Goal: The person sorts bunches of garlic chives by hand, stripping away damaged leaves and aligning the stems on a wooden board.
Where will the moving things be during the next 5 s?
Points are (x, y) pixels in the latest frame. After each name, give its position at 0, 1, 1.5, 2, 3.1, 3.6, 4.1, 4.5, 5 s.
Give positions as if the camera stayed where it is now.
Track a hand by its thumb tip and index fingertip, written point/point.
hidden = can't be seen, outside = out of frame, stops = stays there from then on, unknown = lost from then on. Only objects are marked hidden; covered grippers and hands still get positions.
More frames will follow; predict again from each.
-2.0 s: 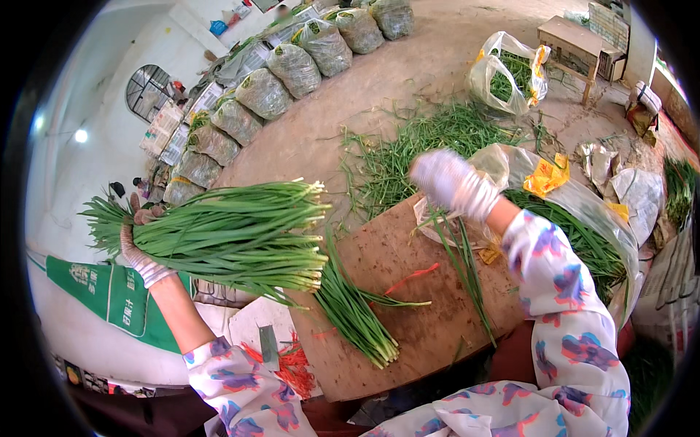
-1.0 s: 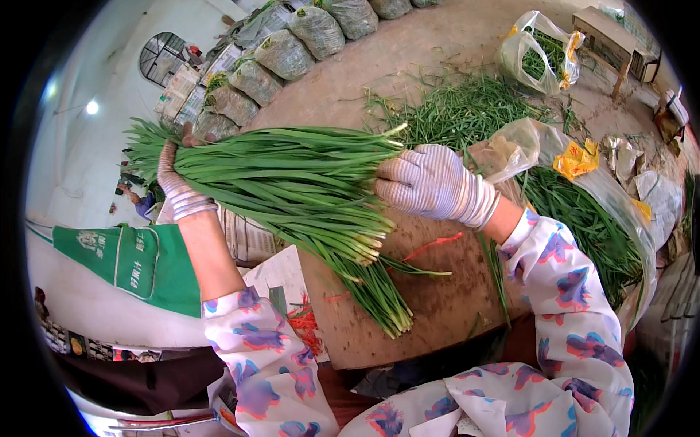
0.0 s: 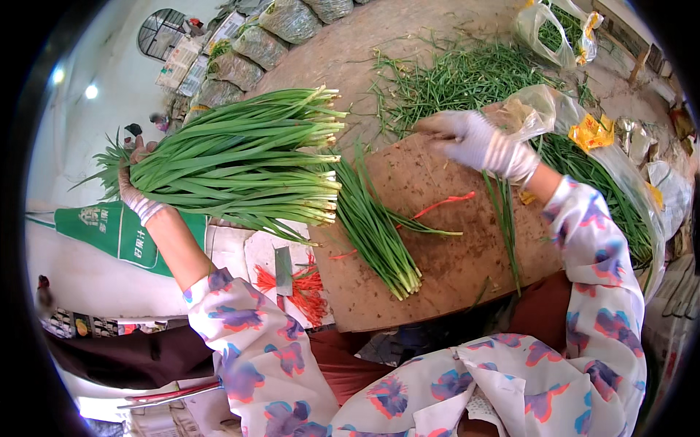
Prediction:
large bunch of garlic chives: (232, 158) (273, 148) (225, 155) (225, 169) (191, 206) (202, 248) (219, 293) (229, 319) (247, 344)
few loose chive stalks: (505, 224) (505, 224) (505, 224) (505, 224) (505, 224) (505, 224) (489, 192) (450, 232) hidden
left hand: (124, 161)/(139, 136) (152, 142)/(162, 137) (125, 182)/(131, 178) (122, 189)/(129, 185) (106, 226)/(113, 214) unknown
right hand: (438, 148)/(426, 122) (367, 139)/(367, 127) (484, 104)/(473, 76) (329, 248)/(343, 228) (512, 276)/(506, 270) (524, 191)/(528, 191) (528, 203)/(538, 186) (504, 186)/(497, 176) (415, 232)/(411, 216)

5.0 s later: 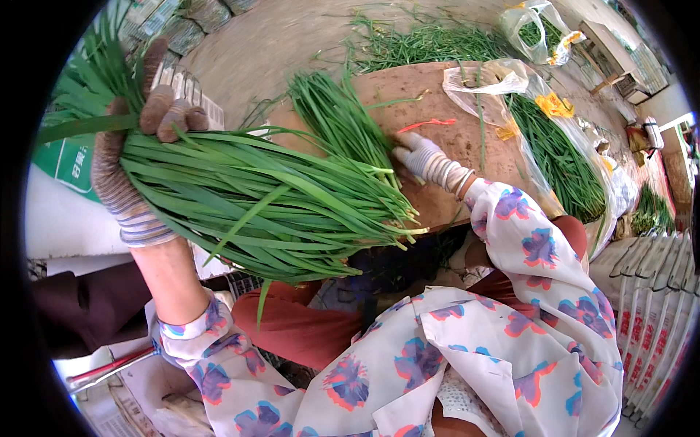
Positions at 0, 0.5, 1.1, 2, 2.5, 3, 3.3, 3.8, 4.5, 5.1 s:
large bunch of garlic chives: (246, 197) (293, 152) (328, 127) (362, 126) (360, 117) (357, 134) stops
left hand: (127, 101)/(192, 40) (190, 58)/(248, 21) (221, 38)/(260, 10) (292, 72)/(279, 83) (383, 131)/(317, 130) (321, 135)/(337, 127) (326, 142)/(325, 122) (367, 143)/(355, 115) (353, 136)/(339, 114) (380, 141)/(342, 107)
right hand: (403, 149)/(398, 136) (429, 82)/(431, 74) (437, 51)/(439, 52) (405, 147)/(413, 105) (382, 132)/(397, 113) (407, 130)/(413, 124) (410, 132)/(421, 124) (394, 197)/(404, 184) (414, 223)/(415, 215) (459, 90)/(452, 65)

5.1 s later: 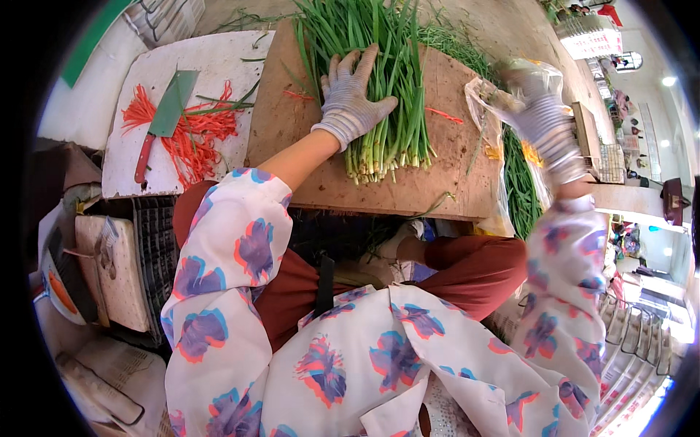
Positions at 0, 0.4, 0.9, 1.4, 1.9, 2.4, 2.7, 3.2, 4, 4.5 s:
left hand: (391, 100)/(374, 46) (376, 94)/(358, 43) (345, 49)/(357, 46) (362, 55)/(364, 50) (386, 88)/(390, 74) (384, 102)/(389, 86) (391, 84)/(392, 71) (382, 113)/(379, 63) (378, 101)/(381, 63) (391, 97)/(359, 42)
right hand: (505, 101)/(511, 78) (403, 157)/(397, 144) (633, 57)/(620, 45) (378, 115)/(391, 113) (403, 99)/(400, 102) (461, 191)/(460, 183) (446, 118)/(442, 107) (371, 175)/(389, 142) (441, 190)/(446, 184) (607, 113)/(596, 106)

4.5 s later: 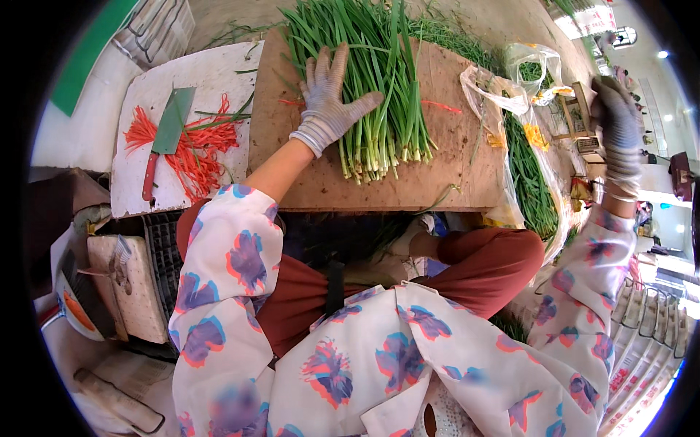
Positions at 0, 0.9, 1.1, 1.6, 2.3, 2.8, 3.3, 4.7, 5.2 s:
large bunch of garlic chives: (366, 85) (359, 75) (356, 77) (350, 81) (348, 85) (353, 87) (354, 82) (362, 72) (367, 83)
left hand: (380, 95)/(341, 44) (367, 112)/(329, 55) (362, 112)/(327, 57) (340, 112)/(304, 65) (346, 111)/(314, 62) (356, 110)/(321, 60) (367, 108)/(324, 57) (393, 123)/(358, 56) (372, 115)/(342, 57)
right hand: (600, 86)/(588, 81) (418, 110)/(422, 106) (403, 122)/(415, 118) (389, 109)/(395, 105) (393, 85)/(393, 81) (414, 187)/(414, 184) (462, 85)/(469, 77) (361, 194)/(357, 177) (484, 46)/(507, 34)

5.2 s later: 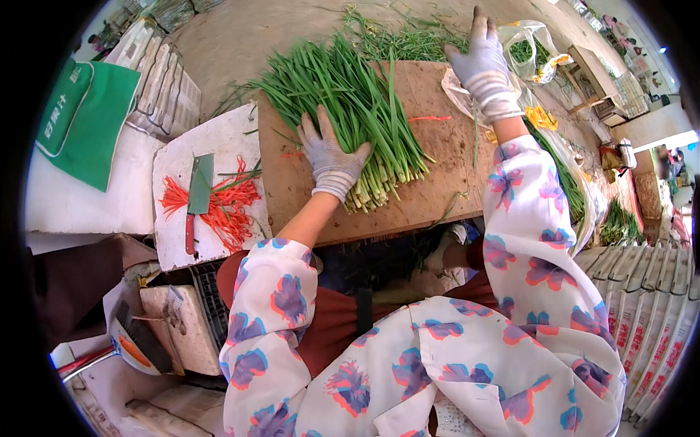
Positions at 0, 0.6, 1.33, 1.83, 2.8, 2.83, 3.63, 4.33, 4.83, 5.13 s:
large bunch of garlic chives: (348, 120) (340, 122) (332, 116) (332, 122) (331, 122) (334, 121) (334, 119) (345, 111) (350, 111) (353, 119)
left hand: (363, 147)/(317, 105) (348, 149)/(308, 114) (356, 144)/(303, 119) (343, 146)/(289, 127) (343, 148)/(295, 124) (345, 147)/(296, 123) (355, 142)/(289, 122) (370, 152)/(333, 113) (343, 139)/(312, 108) (335, 113)/(297, 108)
right hand: (434, 48)/(452, 26) (404, 140)/(415, 150) (358, 183)/(366, 152) (391, 142)/(391, 126) (369, 175)/(363, 163) (369, 178)/(365, 167) (551, 5)/outside (375, 142)/(402, 117) (359, 133)/(378, 110) (496, 151)/(483, 122)

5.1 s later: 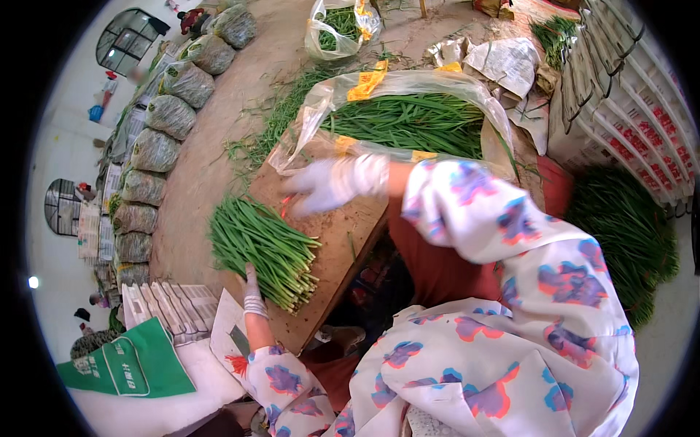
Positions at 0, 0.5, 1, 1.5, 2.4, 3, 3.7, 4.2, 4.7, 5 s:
leafy bunch of garlic chives: hidden (410, 110) (408, 100) (365, 104) (309, 176) (245, 167) (189, 184) (158, 209) (155, 216) (156, 216)
left hand: (247, 261)/(238, 270) (236, 285)/(219, 291) (250, 263)/(228, 250) (368, 114)/(414, 116) (322, 234)/(321, 212) (291, 188)/(273, 170) (126, 176)/(123, 163) (101, 220)/(100, 210) (106, 233)/(103, 224) (101, 228)/(99, 214)
right hand: (298, 213)/(286, 194) (478, 122)/(450, 90) (464, 101)/(444, 74) (422, 104)/(413, 84) (296, 189)/(288, 176) (291, 207)/(263, 175) (275, 181)/(258, 143) (266, 92)/(268, 98) (263, 65)/(258, 56) (198, 156)/(186, 141)

